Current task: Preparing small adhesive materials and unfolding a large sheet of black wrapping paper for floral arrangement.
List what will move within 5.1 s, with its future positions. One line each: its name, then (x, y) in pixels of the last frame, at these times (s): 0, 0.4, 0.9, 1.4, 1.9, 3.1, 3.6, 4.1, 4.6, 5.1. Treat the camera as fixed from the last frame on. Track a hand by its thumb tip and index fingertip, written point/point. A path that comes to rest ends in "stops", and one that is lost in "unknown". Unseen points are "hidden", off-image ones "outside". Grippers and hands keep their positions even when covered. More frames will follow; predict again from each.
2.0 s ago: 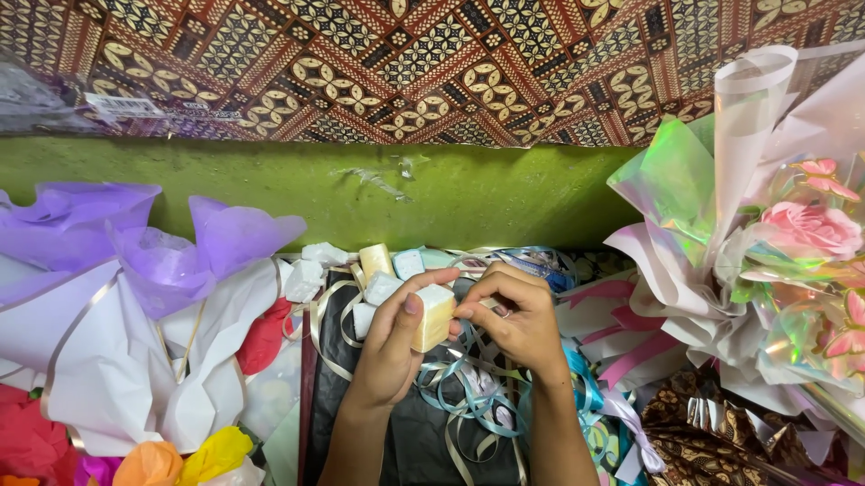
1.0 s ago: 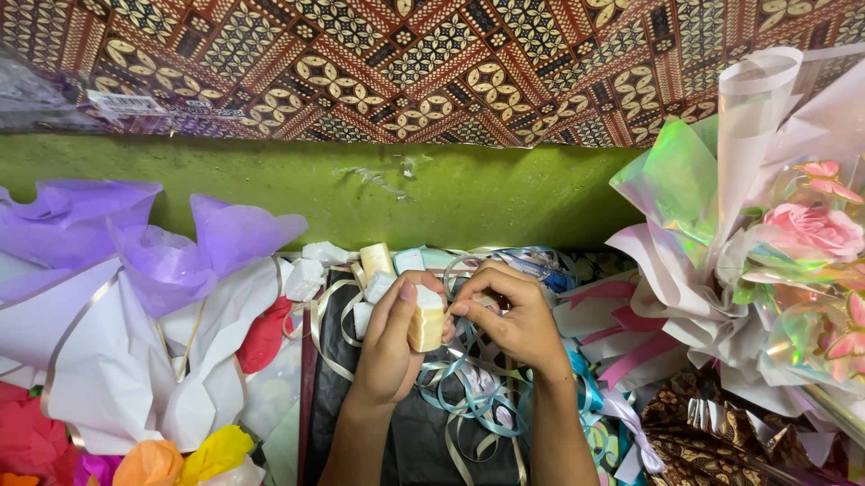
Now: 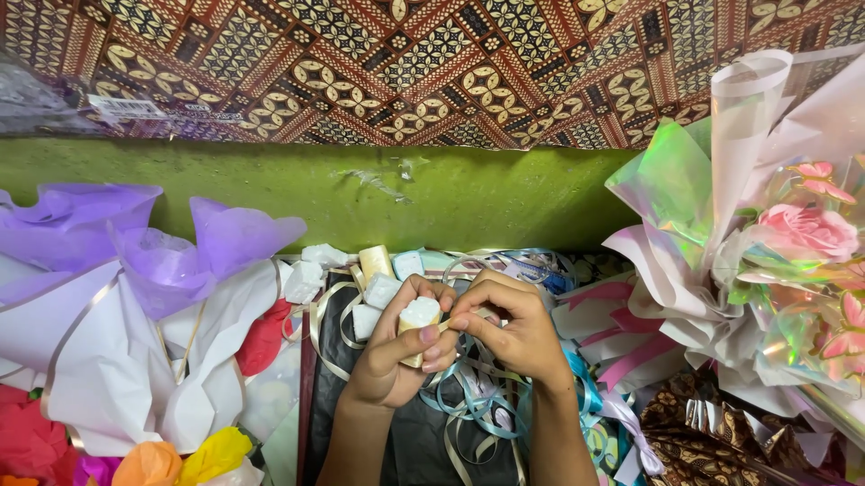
white foam block wrapped in cream ribbon: (419, 325) (435, 317) (436, 319) (428, 310) (447, 316) (442, 307) (440, 305) (439, 306) (431, 292) (412, 281)
cream satin ribbon strand: (445, 324) (459, 316) (460, 317) (458, 315) (474, 309) (468, 302) (463, 306) (469, 301) (458, 300) (442, 293)
left hand: (439, 329)/(430, 305) (427, 308)/(456, 295) (408, 290)/(448, 290) (450, 321)/(437, 297) (432, 305)/(476, 295) (442, 311)/(455, 287) (445, 307)/(450, 284) (436, 314)/(446, 283) (431, 301)/(430, 272) (419, 296)/(404, 262)
right hand: (451, 315)/(454, 315) (461, 308)/(467, 307) (461, 306)/(473, 307) (467, 305)/(477, 307) (476, 303)/(480, 304) (469, 293)/(480, 301) (481, 303)/(492, 310) (474, 296)/(488, 305) (476, 301)/(491, 312) (469, 298)/(485, 311)

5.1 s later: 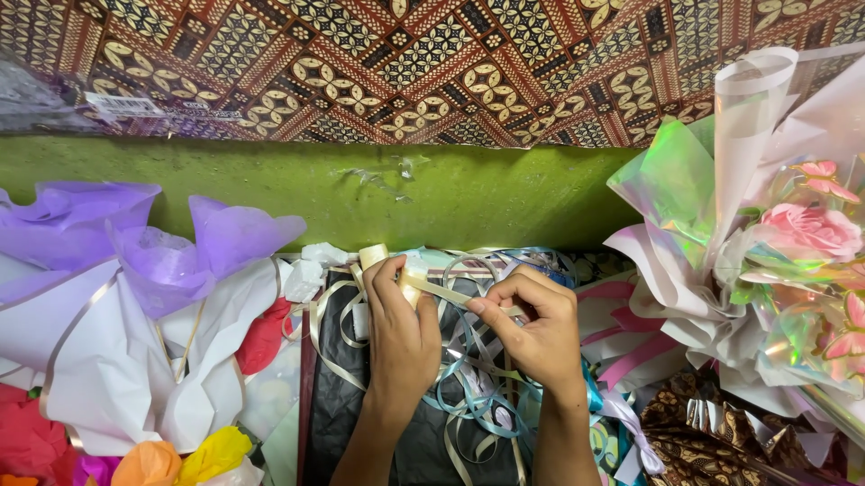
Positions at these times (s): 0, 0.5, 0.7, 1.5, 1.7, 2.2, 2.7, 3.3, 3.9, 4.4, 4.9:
white foam block wrapped in cream ribbon: (414, 281) (434, 303) (438, 308) (435, 320) (436, 321) (451, 305) (444, 308) (447, 327) (436, 324) (439, 329) (444, 331)
cream satin ribbon strand: (443, 293) (462, 297) (465, 304) (461, 321) (466, 326) (455, 314) (468, 310) (475, 319) (461, 325) (460, 331) (470, 321)
left hand: (421, 296)/(405, 262) (428, 307)/(442, 279) (436, 304)/(447, 286) (461, 333)/(451, 304) (453, 336)/(440, 304) (436, 304)/(462, 278) (436, 309)/(462, 290) (426, 312)/(463, 302) (449, 341)/(445, 296) (441, 326)/(457, 311) (427, 316)/(473, 308)
right hand: (470, 298)/(487, 311) (469, 291)/(483, 302) (468, 297)/(483, 306) (471, 310)/(479, 312) (471, 313)/(481, 314) (454, 308)/(466, 316) (486, 305)/(491, 310) (480, 313)/(483, 320) (462, 314)/(473, 319) (467, 323)/(469, 323) (472, 313)/(478, 315)

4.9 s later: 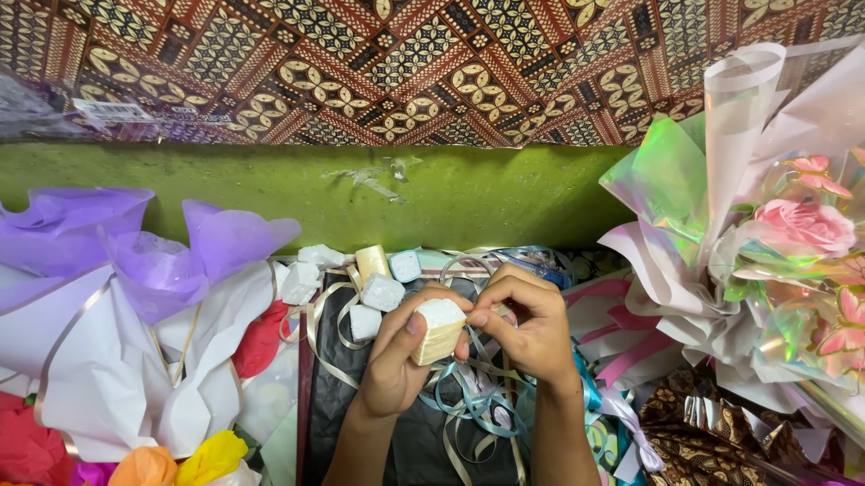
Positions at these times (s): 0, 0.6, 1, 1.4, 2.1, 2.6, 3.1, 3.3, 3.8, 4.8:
white foam block wrapped in cream ribbon: (438, 331) (437, 322) (433, 331) (414, 326) (436, 328) (438, 332) (440, 334) (440, 336) (441, 333) (446, 357)
cream satin ribbon strand: (465, 320) (464, 315) (458, 325) (447, 333) (461, 320) (466, 323) (468, 324) (468, 327) (470, 333) (471, 342)
left hand: (421, 316)/(467, 307) (409, 294)/(454, 298) (411, 298)/(446, 306) (415, 328)/(425, 306) (420, 312)/(462, 310) (419, 310)/(469, 322) (419, 309)/(473, 321) (417, 312)/(451, 316) (432, 317)/(458, 322) (440, 309)/(457, 336)
right hand: (467, 312)/(473, 314) (467, 307)/(472, 310) (458, 314)/(466, 316) (463, 331)/(463, 328) (465, 315)/(469, 315) (468, 319)/(474, 321) (469, 319)/(475, 324) (468, 322)/(476, 324) (475, 326)/(469, 328) (468, 336)/(475, 329)

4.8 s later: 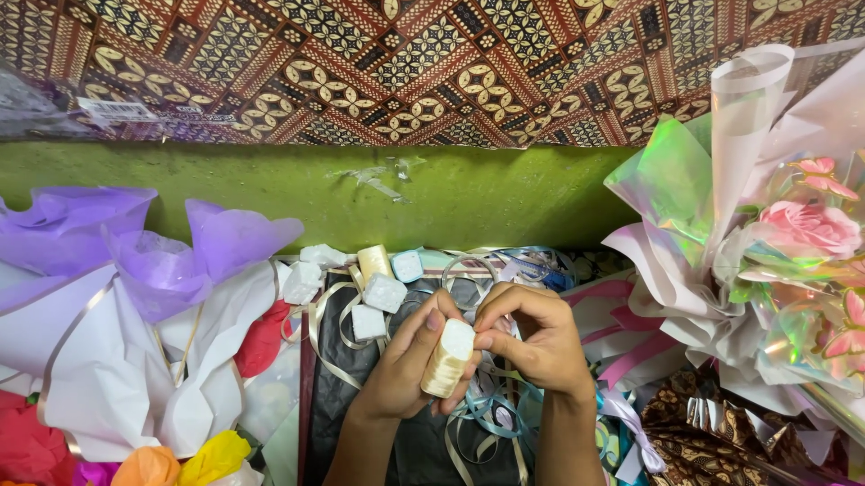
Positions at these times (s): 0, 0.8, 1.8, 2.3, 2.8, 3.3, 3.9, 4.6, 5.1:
white foam block wrapped in cream ribbon: (449, 358) (451, 308) (440, 304) (436, 299) (376, 290) (378, 290) (374, 283) (377, 297) (368, 294)
thin roll of clear tape: (469, 278) (469, 278) (469, 278) (469, 278) (469, 278) (467, 280) (454, 298) (417, 338) (415, 346)
left hand: (442, 310)/(460, 337) (435, 313)/(457, 283) (435, 305)/(455, 275) (438, 299)/(449, 273) (380, 291)/(387, 261) (380, 289)/(389, 257) (376, 280)/(381, 251) (389, 304)/(373, 267) (374, 300)/(375, 264)
right hand: (471, 338)/(478, 330) (469, 310)/(465, 290) (459, 296)/(465, 281) (452, 300)/(462, 299) (488, 292)/(491, 297) (450, 302)/(455, 301) (469, 288)/(471, 299) (432, 339)/(435, 354) (437, 354)/(431, 368)

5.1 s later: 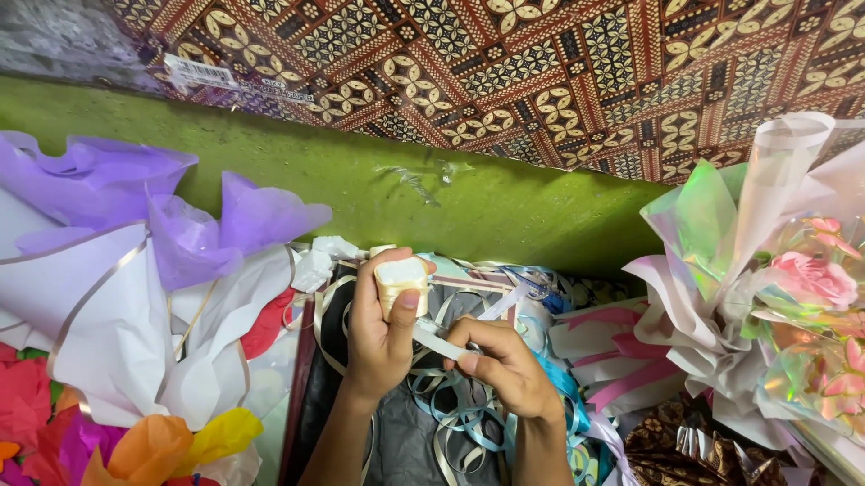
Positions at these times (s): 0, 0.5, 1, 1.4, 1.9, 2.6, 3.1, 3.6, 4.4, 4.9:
white foam block wrapped in cream ribbon: (401, 286) (402, 291) (388, 284) (390, 288) (411, 325) (422, 285) (447, 294) (447, 294) (444, 306) (454, 317)
thin roll of clear tape: (441, 343) (430, 340) (421, 336) (432, 315) (420, 302) (450, 295) (458, 343) (447, 336) (454, 342) hidden
left hand: (410, 292)/(409, 258) (416, 298)/(407, 259) (399, 290)/(390, 254) (409, 296)/(379, 261) (430, 317)/(397, 309) (439, 293)/(415, 267) (454, 299)/(460, 276) (453, 294)/(460, 275) (448, 315)/(457, 283) (462, 326)/(470, 296)
right hand: (461, 353)/(449, 367) (444, 344)/(447, 372) (440, 344)/(438, 373) (453, 323)/(461, 319) (445, 328)/(444, 318) (454, 319)/(453, 328) (469, 306)/(471, 321) (485, 293)/(482, 288) (468, 305)/(461, 290) (815, 443)/(795, 430)

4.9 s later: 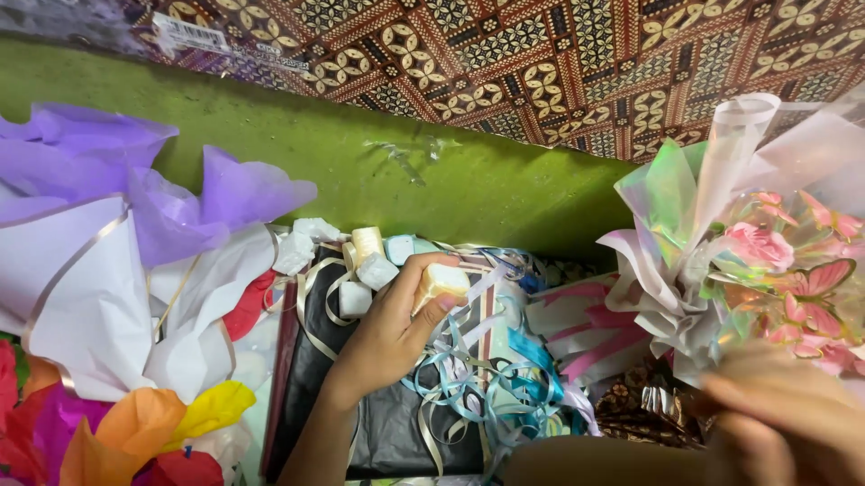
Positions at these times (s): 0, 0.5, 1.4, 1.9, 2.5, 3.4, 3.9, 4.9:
black-handled scissors: hidden hidden (484, 380) (484, 380) (483, 380) (539, 388) (500, 356) hidden
right hand: (758, 388)/(741, 379) (552, 363)/(549, 364) (479, 439)/(475, 421) (498, 406)/(513, 416) (478, 401)/(505, 377) (553, 433)/(583, 397) (505, 388)/(524, 354) (470, 349)/(488, 317)

